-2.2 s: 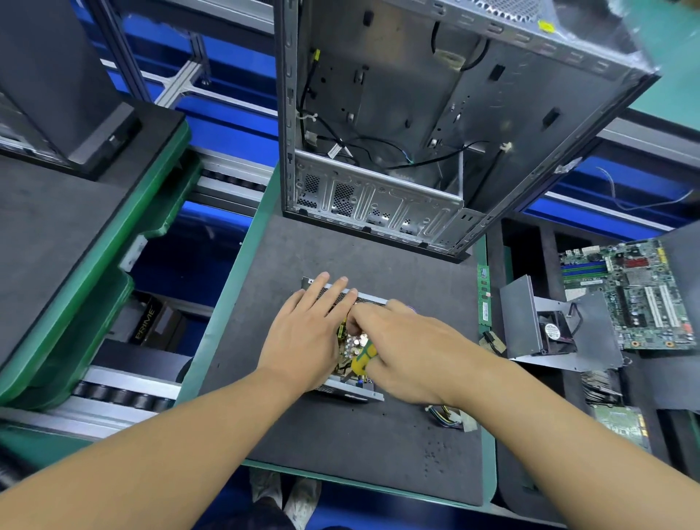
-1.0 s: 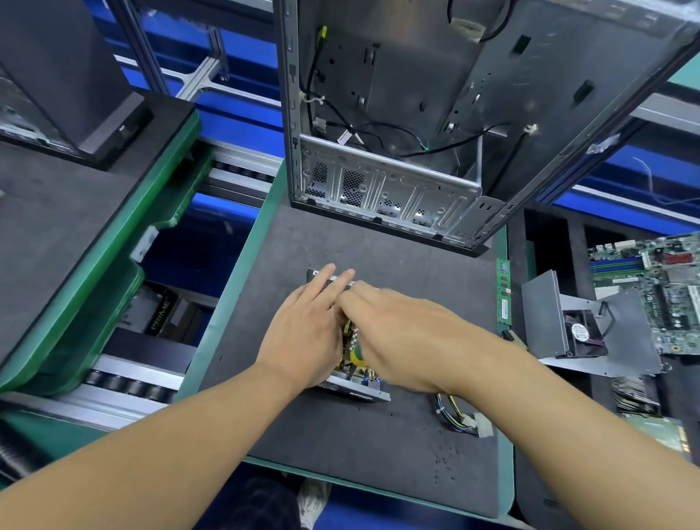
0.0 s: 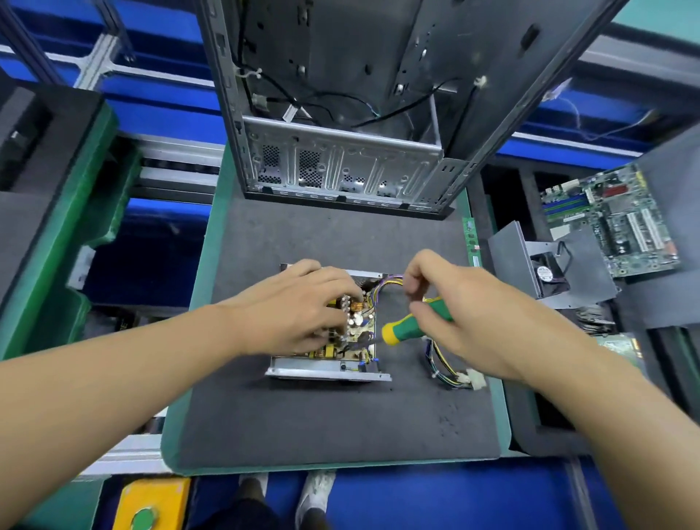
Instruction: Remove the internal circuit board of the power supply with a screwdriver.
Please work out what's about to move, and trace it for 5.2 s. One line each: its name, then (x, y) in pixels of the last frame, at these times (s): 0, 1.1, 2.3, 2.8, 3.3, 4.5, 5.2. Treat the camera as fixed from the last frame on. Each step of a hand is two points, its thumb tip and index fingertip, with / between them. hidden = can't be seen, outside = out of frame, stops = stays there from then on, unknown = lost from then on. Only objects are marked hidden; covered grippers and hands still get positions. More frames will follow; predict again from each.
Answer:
green and yellow screwdriver: (402, 329) (446, 352) (542, 317) outside outside (489, 303) (434, 337)
left hand: (325, 336)/(330, 330) (353, 354)/(346, 365) (458, 295)/(465, 288) (581, 360)/(579, 363) (590, 385)/(588, 393) (359, 333)/(356, 306) (354, 342)/(362, 343)
right hand: (406, 302)/(411, 293) (457, 326)/(466, 318) (551, 273)/(536, 260) outside outside (479, 294)/(484, 274) (429, 332)/(430, 314)

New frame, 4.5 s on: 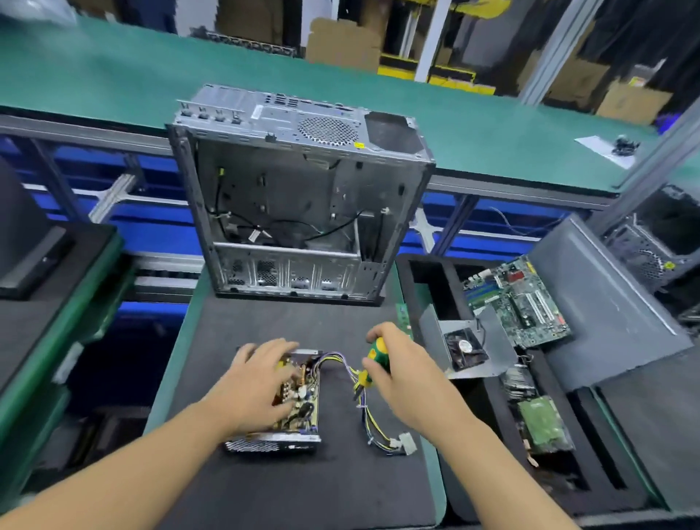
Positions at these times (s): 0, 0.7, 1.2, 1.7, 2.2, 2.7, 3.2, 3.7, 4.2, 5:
green and yellow screwdriver: (372, 362) (347, 395) (342, 395) (339, 389) (337, 392) (338, 394) (333, 398) (314, 406) (316, 396) (311, 408)
left hand: (296, 400)/(297, 378) (295, 410)/(302, 411) (292, 391)/(304, 360) (297, 394)/(293, 392) (301, 375)/(294, 386) (299, 374)/(293, 385) (300, 374)/(293, 386) (295, 384)/(294, 379) (299, 372)/(296, 382) (297, 375)/(294, 381)
right hand: (365, 355)/(367, 341) (344, 392)/(343, 377) (338, 391)/(338, 377) (340, 378)/(341, 369) (338, 382)/(339, 375) (339, 385)/(340, 378) (326, 393)/(331, 381) (318, 414)/(306, 406) (306, 395)/(314, 378) (299, 384)/(323, 381)

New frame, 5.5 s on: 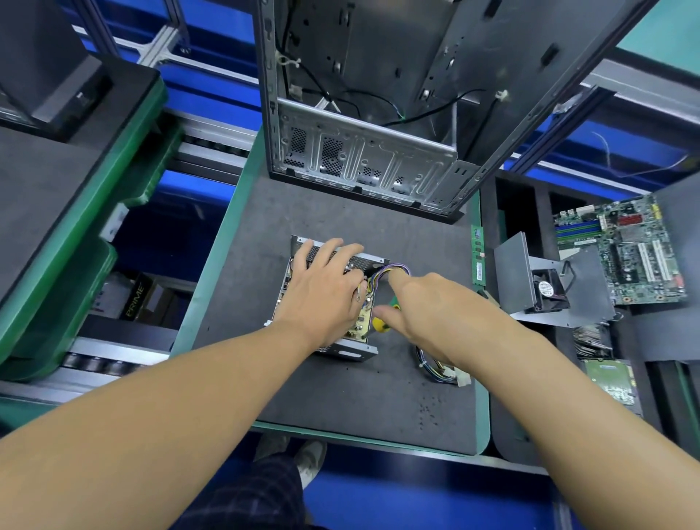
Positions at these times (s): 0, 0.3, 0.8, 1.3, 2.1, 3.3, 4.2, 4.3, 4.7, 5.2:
right hand: (373, 302)/(396, 291) (371, 304)/(395, 297) (389, 324)/(377, 297) (381, 308)/(404, 308) (371, 317)/(382, 312) (368, 310)/(390, 300) (402, 318)/(371, 303) (380, 328)/(380, 306) (398, 302)/(405, 287) (387, 325)/(375, 305)

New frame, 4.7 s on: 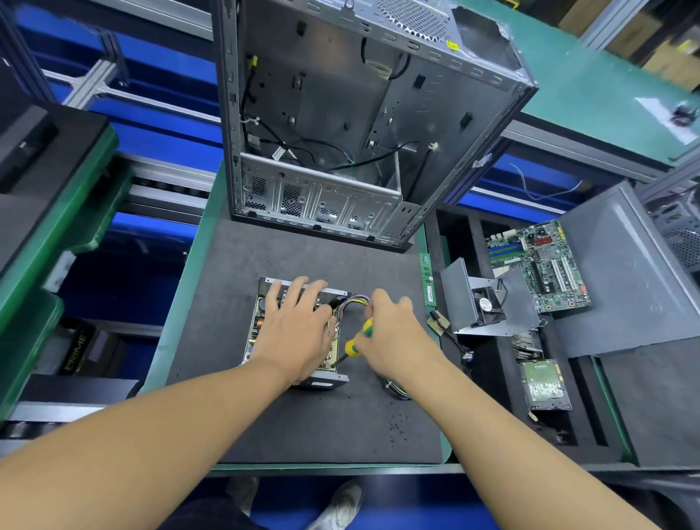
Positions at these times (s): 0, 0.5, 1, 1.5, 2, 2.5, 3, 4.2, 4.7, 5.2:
left hand: (328, 316)/(319, 323) (327, 321)/(322, 320) (328, 318)/(320, 323) (330, 315)/(323, 316) (328, 317)/(321, 322) (326, 320)/(321, 310) stops
right hand: (364, 331)/(369, 317) (356, 353)/(344, 336) (365, 326)/(371, 321) (380, 343)/(346, 342) (347, 325)/(368, 318) (352, 342)/(348, 324) (346, 343)/(355, 323) (348, 334)/(355, 318) (362, 346)/(347, 331) (346, 329)/(358, 318)

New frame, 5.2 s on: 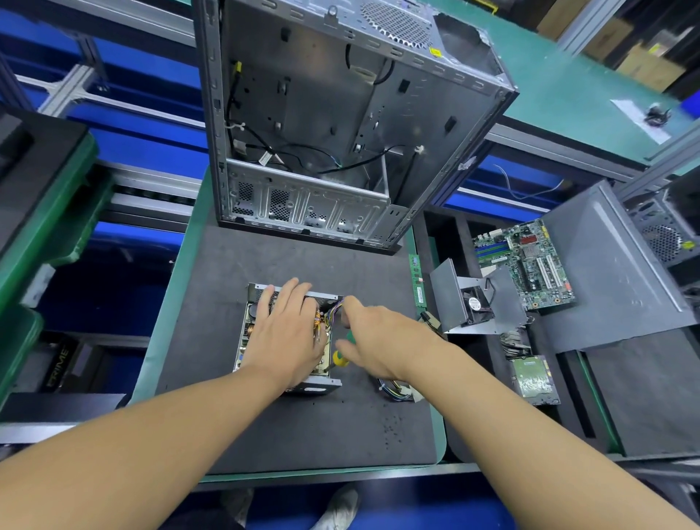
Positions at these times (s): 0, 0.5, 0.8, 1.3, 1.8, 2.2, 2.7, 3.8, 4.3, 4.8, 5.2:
green and yellow screwdriver: (343, 351) (344, 358) (347, 349) (346, 348) (352, 344) (349, 347) (350, 356) (364, 352) (384, 347) (515, 353) (581, 393)
open power supply with circuit board and cables: (288, 338) (288, 341) (295, 344) (300, 346) (295, 349) (295, 349) (296, 348) (310, 346) (314, 348) (326, 348) (326, 348)
left hand: (319, 324)/(309, 313) (318, 325)/(309, 313) (318, 323)/(309, 316) (316, 321)/(308, 311) (318, 321)/(308, 310) (318, 321)/(308, 309) (317, 322)/(308, 309) (325, 354)/(323, 340) (342, 370)/(330, 359) (444, 379)/(444, 389) (462, 353)/(465, 358)
right hand: (338, 335)/(350, 323) (330, 326)/(355, 321) (359, 352)/(349, 335) (349, 352)/(342, 329) (337, 345)/(350, 327) (337, 349)/(350, 328) (338, 331)/(360, 323) (364, 334)/(359, 316) (389, 324)/(384, 315) (531, 337)/(527, 321) (596, 374)/(599, 361)

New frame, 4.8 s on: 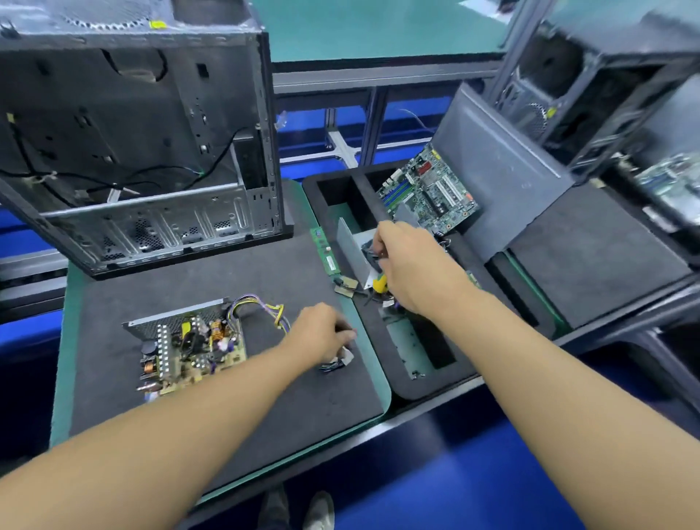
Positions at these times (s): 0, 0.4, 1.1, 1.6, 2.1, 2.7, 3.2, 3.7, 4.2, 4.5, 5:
green and yellow screwdriver: (381, 283) (449, 294) (241, 291) (251, 253) (263, 258) (238, 290) (233, 291) (235, 292) (227, 296) stops
open power supply with circuit board and cables: (190, 352) (190, 352) (179, 359) stops
left hand: (349, 335)/(352, 343) (362, 303)/(371, 305) (230, 327)/(242, 295) (220, 353)/(213, 346) (214, 359)/(215, 340) (187, 362)/(203, 337) (185, 358)/(203, 335) (185, 358)/(203, 340) (186, 357)/(202, 340) (185, 357)/(202, 339) (180, 361)/(200, 340)
right hand: (390, 262)/(378, 249) (457, 271)/(453, 258) (228, 281)/(236, 271) (243, 234)/(251, 230) (260, 237)/(270, 234) (232, 275)/(239, 269) (228, 280)/(233, 272) (229, 282)/(235, 272) (215, 288)/(227, 277) stops

